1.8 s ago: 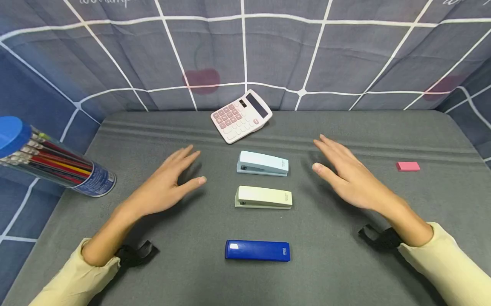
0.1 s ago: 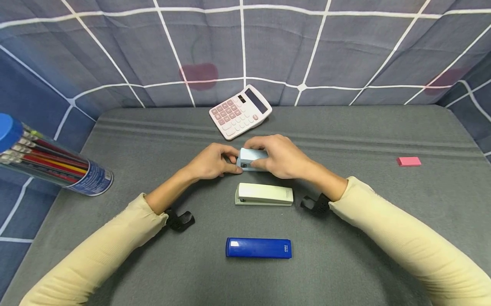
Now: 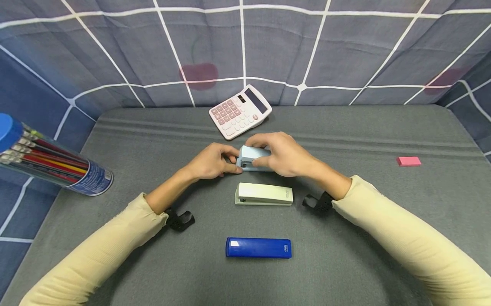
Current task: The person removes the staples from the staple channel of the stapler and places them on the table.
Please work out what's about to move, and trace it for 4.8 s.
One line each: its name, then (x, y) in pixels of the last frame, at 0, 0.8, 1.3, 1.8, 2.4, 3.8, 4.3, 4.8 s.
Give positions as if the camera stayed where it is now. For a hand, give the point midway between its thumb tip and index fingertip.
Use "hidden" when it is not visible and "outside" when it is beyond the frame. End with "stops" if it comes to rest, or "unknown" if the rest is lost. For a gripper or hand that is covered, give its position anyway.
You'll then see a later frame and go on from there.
light blue stapler: (259, 159) (269, 161) (272, 161) (284, 160) (285, 161) (298, 156) stops
right hand: (247, 158) (275, 143) (287, 142) (319, 140) (324, 150) (257, 166) stops

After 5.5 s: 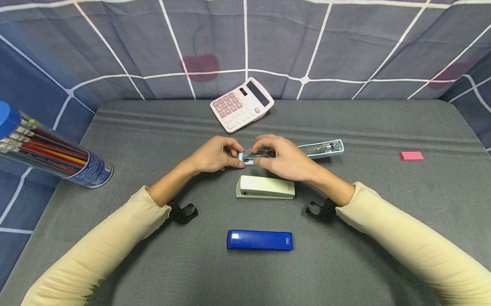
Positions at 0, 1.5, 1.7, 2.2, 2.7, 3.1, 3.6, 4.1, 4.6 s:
light blue stapler: (301, 151) (303, 151) (304, 150) (308, 149) (276, 159) (284, 158) (288, 156) stops
strip of staples: (250, 151) (251, 152) (252, 151) (257, 148) (267, 145) (281, 145) (314, 144) (344, 143) (356, 157)
right hand: (251, 158) (244, 153) (246, 153) (251, 150) (262, 144) (276, 147) (310, 146) (342, 145) (354, 158)

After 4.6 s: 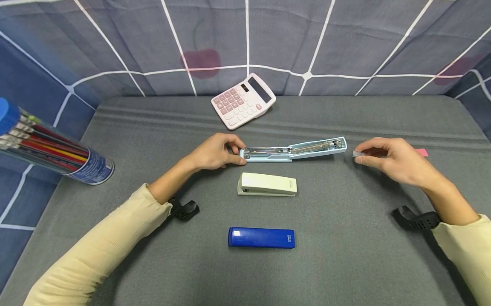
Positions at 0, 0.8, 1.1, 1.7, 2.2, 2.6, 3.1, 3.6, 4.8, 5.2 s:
pale green stapler: (268, 184) (268, 184) (268, 184) (268, 184) (268, 184) (268, 184) (267, 184) (267, 184) (255, 184) (263, 183)
strip of staples: (359, 154) (366, 158) stops
left hand: (243, 156) (243, 156) (243, 156) (243, 157) (243, 156) (243, 156) (242, 153) (243, 187) (244, 191) (245, 191)
right hand: (357, 156) (366, 160) (367, 160) (367, 158) (332, 175) (284, 188) (281, 186) (281, 186) (244, 183) (255, 176)

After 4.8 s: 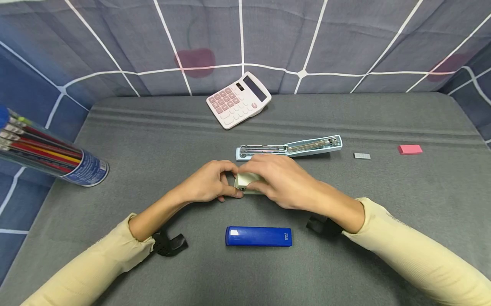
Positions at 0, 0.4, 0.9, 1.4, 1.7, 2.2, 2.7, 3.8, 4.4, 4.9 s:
pale green stapler: (252, 183) (260, 182) (269, 183) (279, 183) (288, 183) (291, 184) (290, 184) (309, 181) stops
right hand: (240, 182) (251, 175) (273, 175) (304, 175) (325, 174) (330, 180) (291, 185) (258, 193) (256, 192) (243, 189)

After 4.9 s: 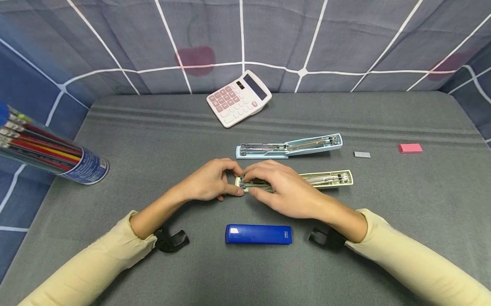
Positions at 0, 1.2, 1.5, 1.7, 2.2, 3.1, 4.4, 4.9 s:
pale green stapler: (306, 180) (307, 179) (309, 179) (309, 179) (314, 179) (280, 185) (293, 182) (293, 182)
strip of staples: (245, 179) (252, 179) (254, 178) (254, 178) (255, 177) (283, 174) (377, 179) (379, 186)
right hand: (243, 187) (242, 183) (243, 183) (244, 181) (249, 178) (273, 175) (372, 184) (374, 190)

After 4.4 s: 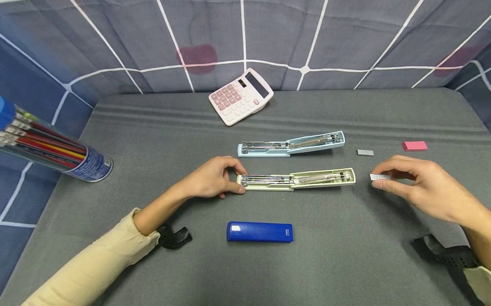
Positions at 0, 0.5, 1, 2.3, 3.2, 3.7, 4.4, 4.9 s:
left hand: (244, 186) (245, 186) (245, 186) (244, 186) (245, 185) (244, 185) (228, 220) (237, 237)
right hand: (374, 182) (377, 188) (374, 185) (374, 183) (337, 201) (276, 235) (274, 235) (272, 236)

